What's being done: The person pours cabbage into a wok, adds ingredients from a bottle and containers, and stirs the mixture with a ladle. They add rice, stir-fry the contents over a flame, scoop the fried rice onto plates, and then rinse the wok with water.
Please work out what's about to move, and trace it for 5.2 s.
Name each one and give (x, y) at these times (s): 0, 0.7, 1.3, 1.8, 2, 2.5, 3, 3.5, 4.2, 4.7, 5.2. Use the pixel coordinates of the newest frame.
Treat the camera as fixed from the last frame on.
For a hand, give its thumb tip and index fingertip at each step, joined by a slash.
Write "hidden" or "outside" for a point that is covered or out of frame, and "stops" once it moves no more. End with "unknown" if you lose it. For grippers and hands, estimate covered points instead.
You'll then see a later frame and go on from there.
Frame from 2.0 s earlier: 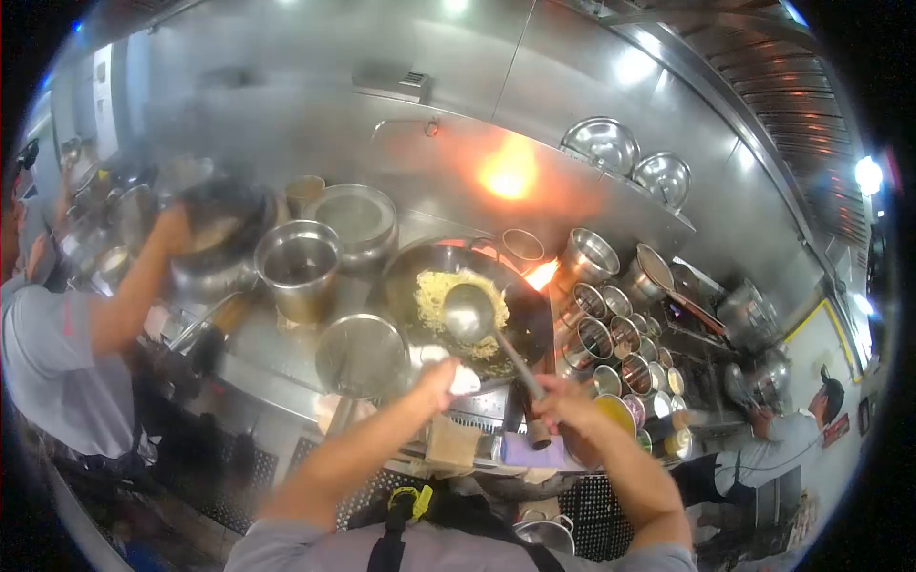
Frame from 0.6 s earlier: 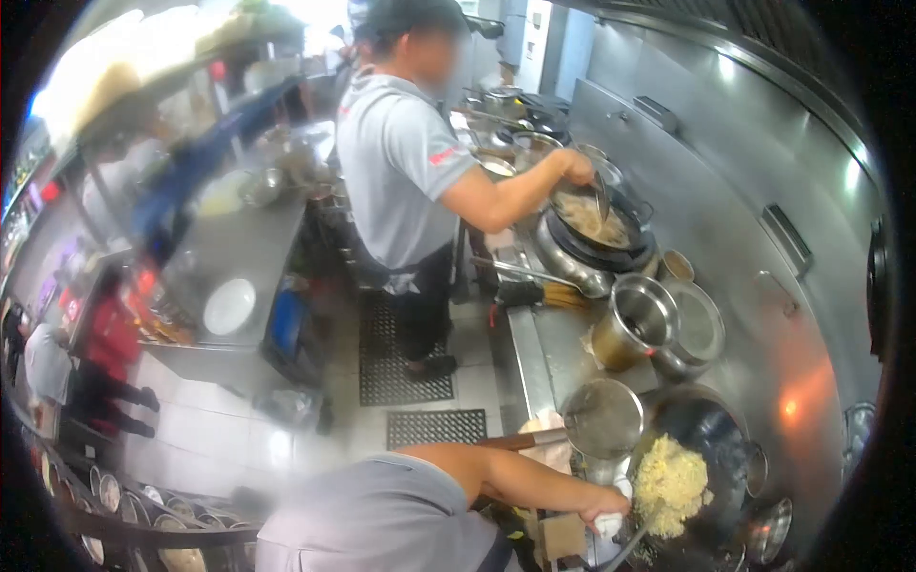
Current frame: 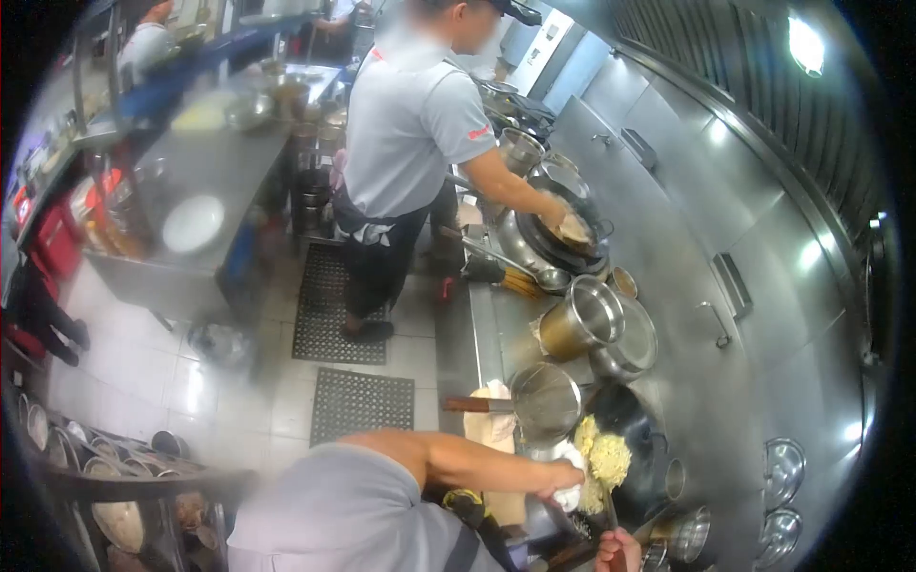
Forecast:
black wok: (618, 458) (442, 359) (237, 388) (219, 354) (233, 356) (235, 365) (234, 384) (216, 365) (259, 377) (261, 388) (263, 398)
long metal ladle with wooden handle: (610, 508) (547, 454) (286, 382) (261, 218) (272, 224) (252, 223) (287, 291) (252, 333) (289, 274) (274, 217) (267, 234)
white cloth: (568, 475) (322, 546) (271, 460) (269, 438) (281, 435) (280, 429) (298, 438) (302, 431) (307, 440) (304, 447) (305, 450)
fried rice: (601, 460) (464, 358) (232, 398) (223, 367) (235, 368) (240, 376) (192, 347) (186, 345) (229, 271) (233, 211) (233, 216)
left hand: (581, 481)/(574, 482) (349, 550)/(341, 507) (265, 448)/(266, 446) (267, 427)/(269, 426) (278, 424)/(279, 420) (271, 420)/(273, 417) (273, 417)/(274, 414) (295, 423)/(295, 420) (303, 428)/(304, 423) (297, 437)/(302, 432) (298, 440)/(308, 436)
right hand: (621, 533)/(616, 536) (583, 548)/(573, 497) (320, 377)/(310, 376) (291, 237)/(284, 232) (295, 258)/(287, 230) (311, 263)/(288, 237) (344, 321)/(321, 298) (296, 358)/(276, 336) (323, 272)/(310, 271) (282, 239)/(282, 217) (293, 265)/(281, 241)

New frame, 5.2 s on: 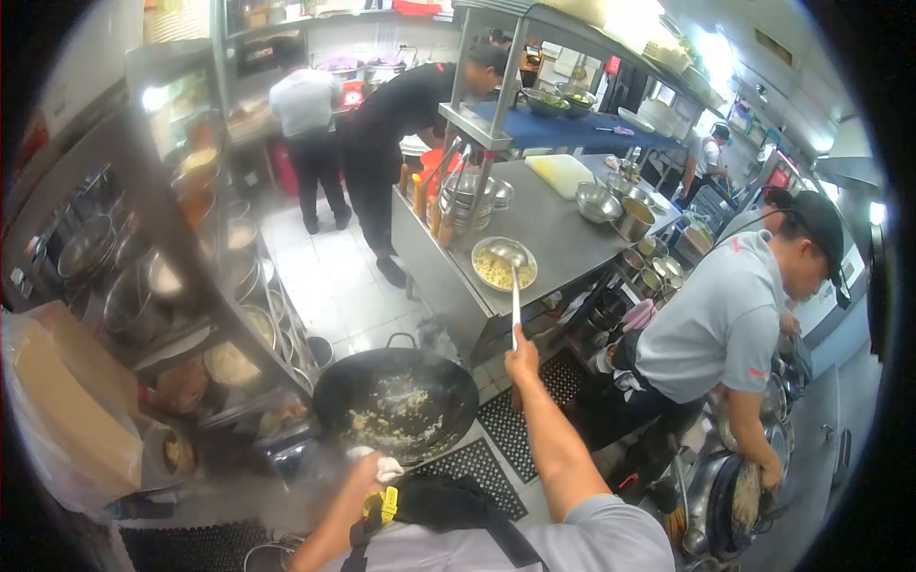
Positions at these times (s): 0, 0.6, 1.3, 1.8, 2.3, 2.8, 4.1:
black wok: (395, 406) (388, 375) (402, 370) (407, 374) (391, 370) (396, 377) (418, 383)
long metal ladle with wooden handle: (515, 307) (460, 406) (455, 438) (454, 424) (466, 399) (472, 396) (527, 303)
white cloth: (378, 463) (373, 447) (364, 438) (371, 441) (391, 422) (396, 442) (382, 459)
left hand: (382, 454)/(391, 459) (382, 436)/(386, 435) (374, 432)/(376, 433) (378, 434)/(383, 433) (393, 408)/(397, 408) (399, 434)/(401, 434) (389, 450)/(395, 453)
right hand: (514, 348)/(521, 322) (509, 455)/(499, 430) (507, 477)/(496, 458) (501, 457)/(486, 443) (492, 446)/(492, 420) (482, 442)/(488, 415) (524, 338)/(534, 316)

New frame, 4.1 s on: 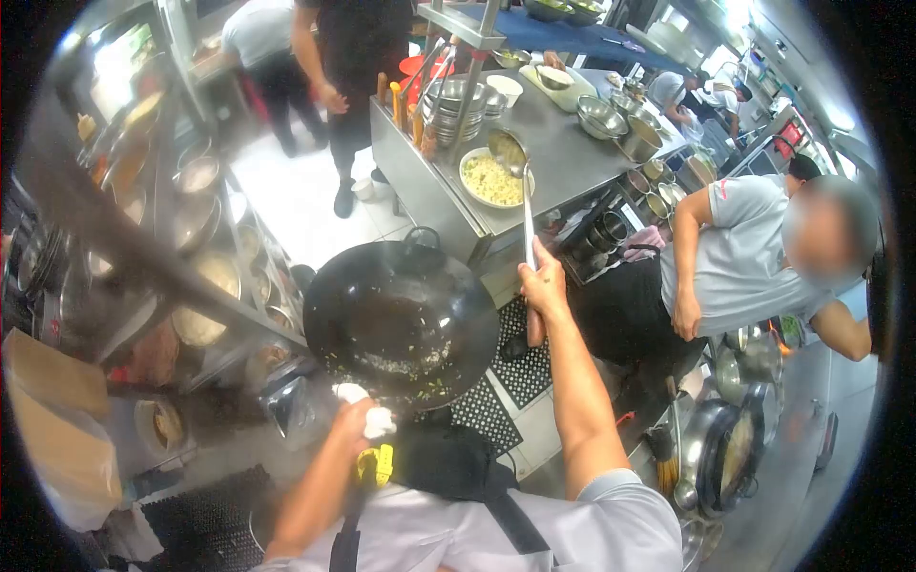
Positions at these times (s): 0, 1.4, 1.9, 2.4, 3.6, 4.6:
black wok: (401, 326) (502, 475) outside outside stops
long metal ladle with wooden handle: (528, 226) outside hidden outside outside hidden
white cloth: (368, 412) (338, 458) outside outside hidden hidden
left hand: (375, 401)/(381, 403) (346, 471)/(353, 474) outside outside outside unknown
right hand: (524, 267)/(536, 241) outside outside outside outside unknown

